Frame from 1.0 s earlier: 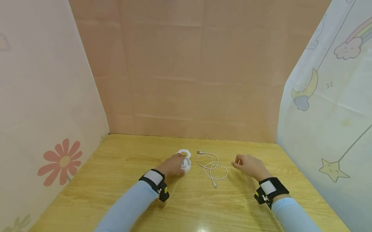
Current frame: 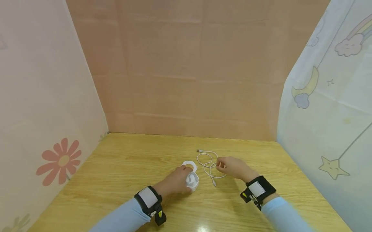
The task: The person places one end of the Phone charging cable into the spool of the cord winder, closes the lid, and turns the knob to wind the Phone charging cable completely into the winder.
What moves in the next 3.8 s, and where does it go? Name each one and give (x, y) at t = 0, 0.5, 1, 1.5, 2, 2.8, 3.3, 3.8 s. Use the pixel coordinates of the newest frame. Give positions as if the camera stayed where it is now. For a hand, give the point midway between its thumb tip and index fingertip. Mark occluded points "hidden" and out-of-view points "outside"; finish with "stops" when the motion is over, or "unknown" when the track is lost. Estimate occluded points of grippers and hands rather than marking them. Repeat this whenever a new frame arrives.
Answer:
right hand: (220, 170) (194, 183) (193, 183) (192, 183) (192, 182) (209, 165) (220, 165) (220, 167)

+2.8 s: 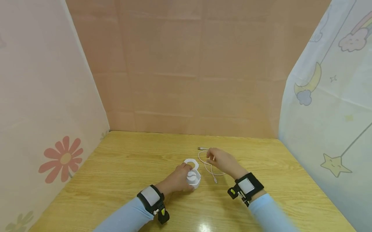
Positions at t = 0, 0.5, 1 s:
right hand: (210, 162) (221, 162) (221, 165)

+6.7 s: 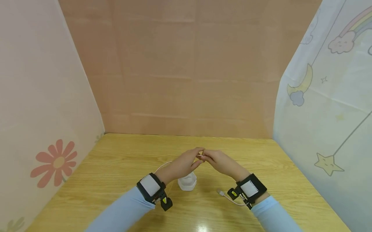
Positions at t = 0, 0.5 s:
left hand: (206, 158) (188, 165)

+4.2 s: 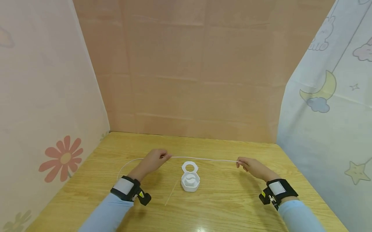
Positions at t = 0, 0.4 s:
white phone charging cable: (186, 157) (175, 167)
right hand: (243, 166) (230, 164)

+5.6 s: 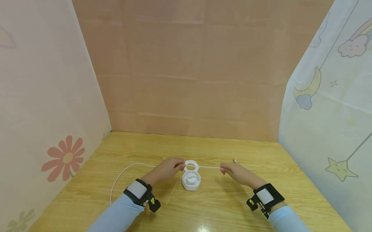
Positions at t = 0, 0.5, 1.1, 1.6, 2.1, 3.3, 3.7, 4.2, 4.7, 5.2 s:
white phone charging cable: (189, 166) (191, 167) (195, 168) (193, 168) (201, 167) (194, 170) (195, 170) (201, 166) (197, 166) (198, 168)
left hand: (186, 170) (189, 171) (194, 173) (191, 172) (181, 168) (193, 175) (184, 173) (156, 169) (189, 163) (200, 175)
right hand: (227, 174) (223, 176) (202, 173) (213, 175) (231, 174) (197, 176) (201, 175) (207, 173) (202, 172) (201, 175)

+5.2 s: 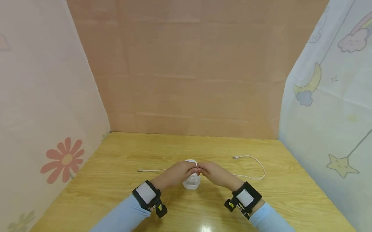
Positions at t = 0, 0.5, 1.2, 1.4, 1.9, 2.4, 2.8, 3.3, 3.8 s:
white phone charging cable: (198, 168) (196, 171) (199, 170) (199, 170) (175, 166) (198, 166) (187, 160) (182, 164) (163, 174)
left hand: (200, 174) (189, 174) (175, 168) (177, 166) (206, 172) (197, 170) (181, 163) (185, 162) (208, 172)
right hand: (200, 174) (203, 177) (215, 176) (213, 176) (204, 171) (209, 174) (222, 173) (219, 171) (212, 171)

